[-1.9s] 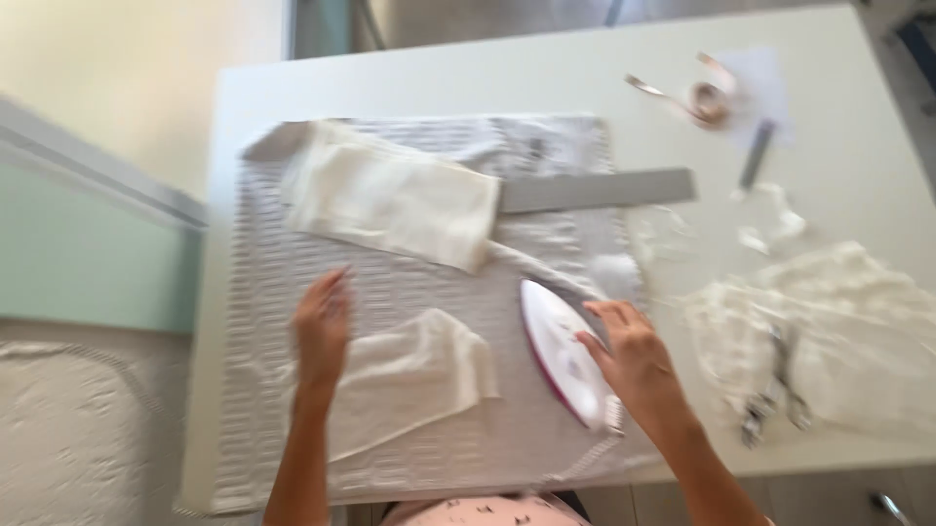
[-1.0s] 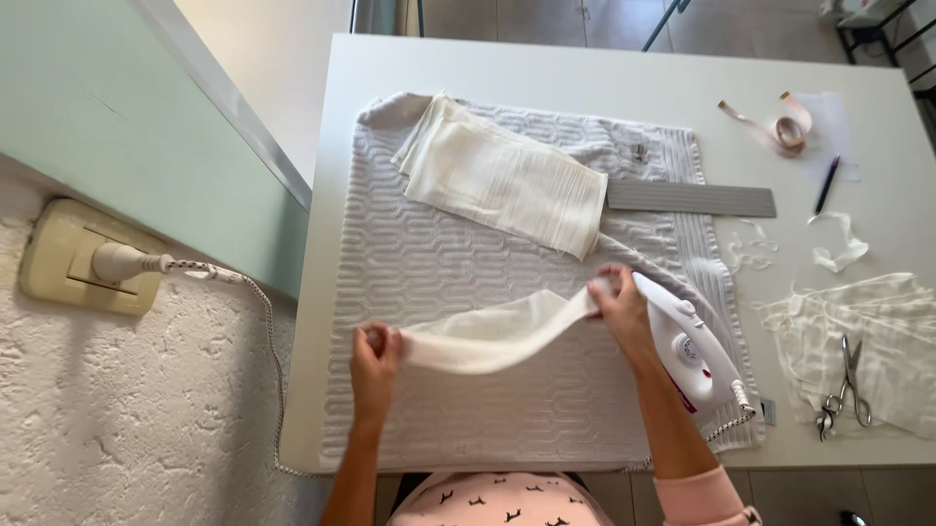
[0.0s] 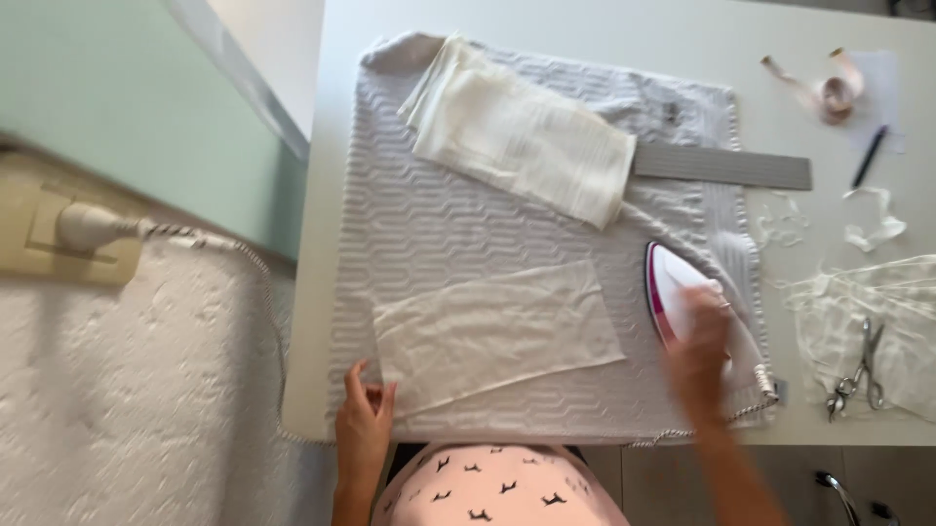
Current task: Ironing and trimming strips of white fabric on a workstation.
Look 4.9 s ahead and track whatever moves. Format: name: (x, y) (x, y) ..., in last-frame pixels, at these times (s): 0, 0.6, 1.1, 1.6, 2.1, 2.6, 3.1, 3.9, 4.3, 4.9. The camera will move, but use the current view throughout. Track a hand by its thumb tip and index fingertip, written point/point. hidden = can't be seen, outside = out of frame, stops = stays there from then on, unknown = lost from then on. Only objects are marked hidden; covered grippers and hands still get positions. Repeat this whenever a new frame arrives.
white and magenta iron: (699, 319) (590, 366) (460, 361) (419, 351) (525, 341) (605, 312) (566, 316) (423, 335) (513, 346) (743, 350)
left hand: (395, 389)/(366, 360) (406, 328)/(375, 300) (355, 320)/(347, 308) (315, 329)/(313, 312) (454, 323)/(444, 288) (460, 322)/(445, 283) (396, 321)/(358, 290) (319, 393)/(282, 357) (434, 335)/(424, 296) (560, 274)/(564, 244)
right hand: (664, 316)/(682, 288) (580, 361)/(596, 373) (436, 357)/(460, 367) (391, 351)/(420, 349) (503, 324)/(530, 340) (604, 290)/(611, 307) (562, 294)/(566, 309) (399, 324)/(421, 335) (509, 336)/(533, 325) (741, 325)/(780, 323)

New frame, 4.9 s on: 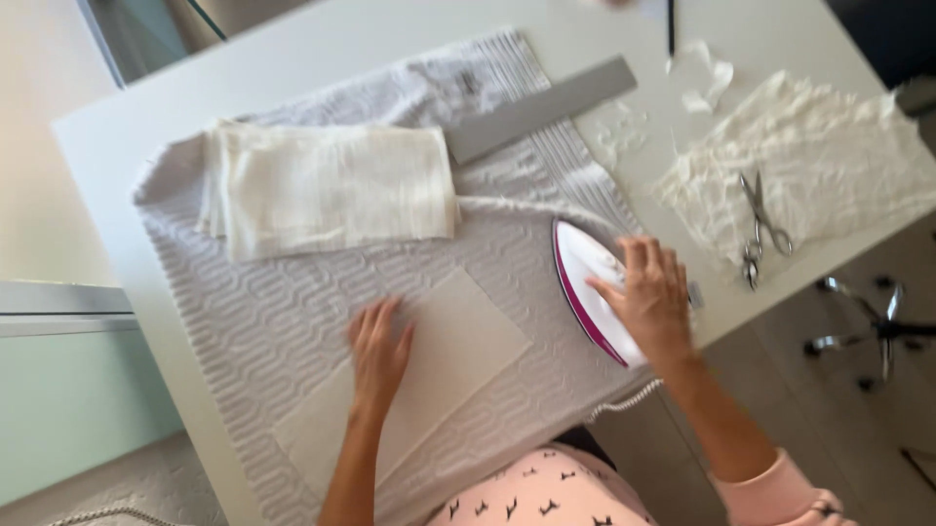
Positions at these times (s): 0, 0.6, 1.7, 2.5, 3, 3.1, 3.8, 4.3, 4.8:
white and magenta iron: (608, 294) (615, 294) (615, 294) (615, 294) (613, 312) (611, 361) (583, 389) (575, 374) (562, 361)
single white fabric strip: (405, 384) (426, 410) (430, 412) (425, 411) (415, 404) (415, 408) (424, 400) stops
left hand: (415, 328)/(400, 300) (469, 302)/(469, 292) (526, 332)/(529, 335) (504, 348)/(533, 342) (497, 346)/(527, 345) (496, 345)/(527, 343) (481, 313)/(500, 306) (476, 297)/(476, 297) (459, 288)/(469, 290)
right hand: (587, 279)/(616, 257) (499, 337)/(508, 293) (542, 353)/(542, 351) (544, 356)/(541, 355) (606, 315)/(631, 332) (600, 355)/(625, 366) (578, 397)/(602, 407) (571, 392)/(596, 398) (557, 371)/(582, 378)

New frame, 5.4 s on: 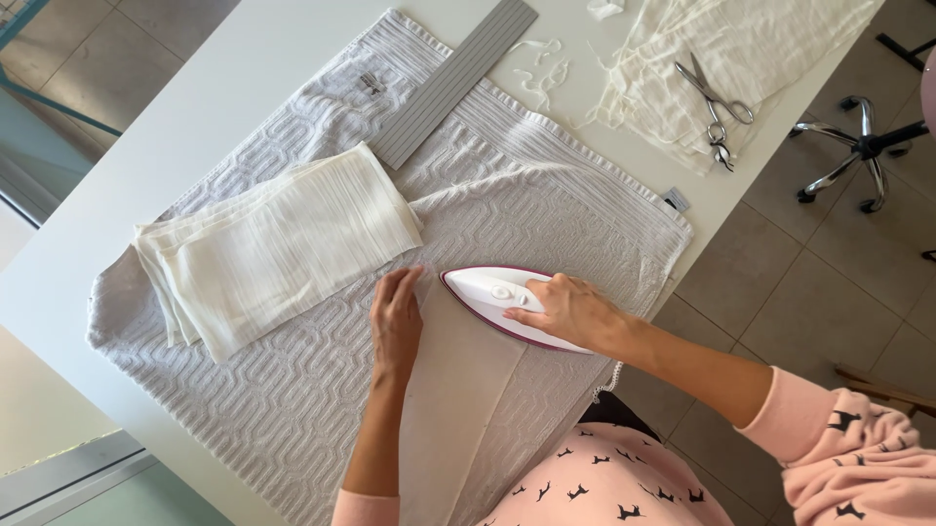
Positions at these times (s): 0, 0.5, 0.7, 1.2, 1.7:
white and magenta iron: (518, 305) (506, 305) (512, 312) (546, 327) (596, 347)
left hand: (411, 286)/(425, 269) (413, 309)/(402, 275) (416, 308)/(411, 271) (418, 307)/(422, 264) (428, 299)/(424, 265)
right hand: (511, 313)/(540, 309) (496, 309)/(528, 303) (499, 312)/(530, 307) (543, 337)/(575, 333) (598, 360)/(628, 351)

